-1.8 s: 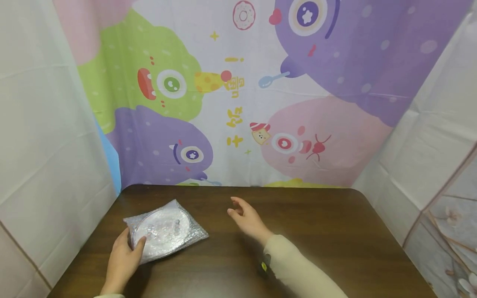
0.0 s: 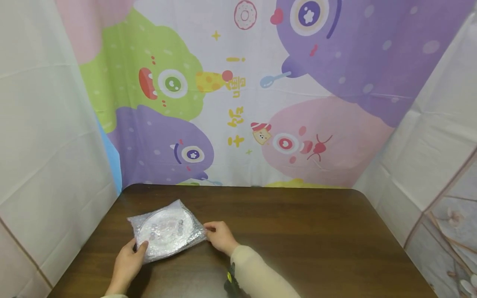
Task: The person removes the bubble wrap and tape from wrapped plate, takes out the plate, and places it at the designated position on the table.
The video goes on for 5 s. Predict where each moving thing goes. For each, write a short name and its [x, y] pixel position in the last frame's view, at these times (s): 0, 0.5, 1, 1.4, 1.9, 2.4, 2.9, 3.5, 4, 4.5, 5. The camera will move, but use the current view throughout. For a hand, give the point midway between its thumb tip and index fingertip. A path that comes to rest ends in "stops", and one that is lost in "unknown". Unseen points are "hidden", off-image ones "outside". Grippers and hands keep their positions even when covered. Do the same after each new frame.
white plate with red characters and blue rim: [165, 231] [172, 231] [182, 231] [190, 231] [201, 232] [212, 233] [221, 234] [231, 236] [237, 238] [240, 239] [242, 241]
clear bubble wrap sheet: [167, 232] [174, 232] [184, 232] [191, 232] [203, 233] [214, 234] [223, 235] [233, 237] [240, 239] [243, 239] [244, 240]
left hand: [144, 234] [150, 234] [159, 234] [166, 234] [178, 234] [188, 234] [196, 234] [208, 236] [214, 236] [217, 237] [218, 239]
right hand: [204, 226] [211, 226] [221, 226] [228, 227] [239, 229] [248, 231] [257, 234] [267, 238] [272, 240] [275, 240] [264, 229]

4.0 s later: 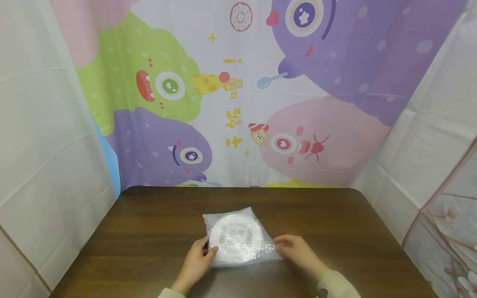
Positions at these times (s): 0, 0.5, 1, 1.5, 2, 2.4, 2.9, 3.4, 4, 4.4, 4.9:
right hand: [271, 240] [274, 240] [263, 229] [244, 241] [240, 253] [240, 256] [240, 257] [244, 256] [244, 248] [243, 245] [242, 239]

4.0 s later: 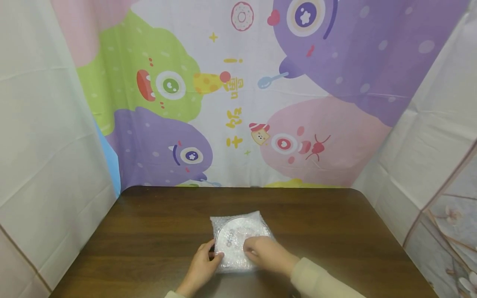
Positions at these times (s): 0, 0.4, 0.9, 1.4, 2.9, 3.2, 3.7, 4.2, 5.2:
clear bubble wrap sheet: [244, 243] [244, 242] [244, 242] [244, 241] [244, 232] stops
right hand: [245, 249] [244, 245] [243, 239] [241, 230] [241, 195] [239, 202] [239, 212] [243, 209] [251, 232]

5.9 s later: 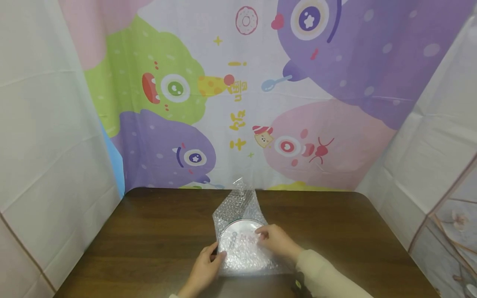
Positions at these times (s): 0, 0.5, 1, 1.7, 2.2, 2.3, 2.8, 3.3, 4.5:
clear bubble wrap sheet: [247, 234] [247, 235] [248, 235] [248, 236] [248, 242] [248, 243] stops
right hand: [255, 234] [257, 239] [264, 245] [268, 251] [262, 270] [261, 273] [260, 274] [260, 257] [267, 229]

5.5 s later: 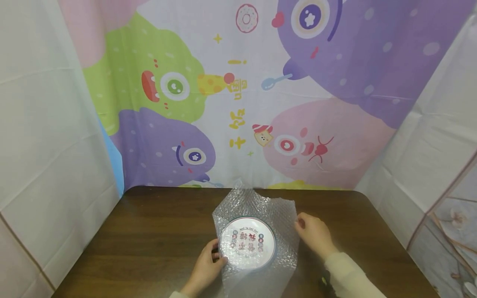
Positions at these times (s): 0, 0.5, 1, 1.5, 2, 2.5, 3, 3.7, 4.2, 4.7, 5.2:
left hand: [222, 244] [222, 244] [222, 245] [223, 246] [223, 246] [224, 246] [223, 247] [224, 247] [226, 240] [249, 239] [257, 246]
right hand: [291, 219] [296, 225] [296, 228] [296, 225] [298, 213] [293, 214] [278, 234] [276, 243] stops

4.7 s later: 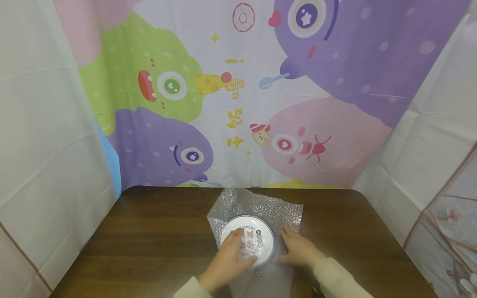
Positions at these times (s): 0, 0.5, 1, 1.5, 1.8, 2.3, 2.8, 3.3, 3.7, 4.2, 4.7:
left hand: [247, 237] [255, 244] [251, 238] [239, 231] [226, 234] [210, 243] [203, 245] [202, 256] [204, 262] [206, 266] [213, 255]

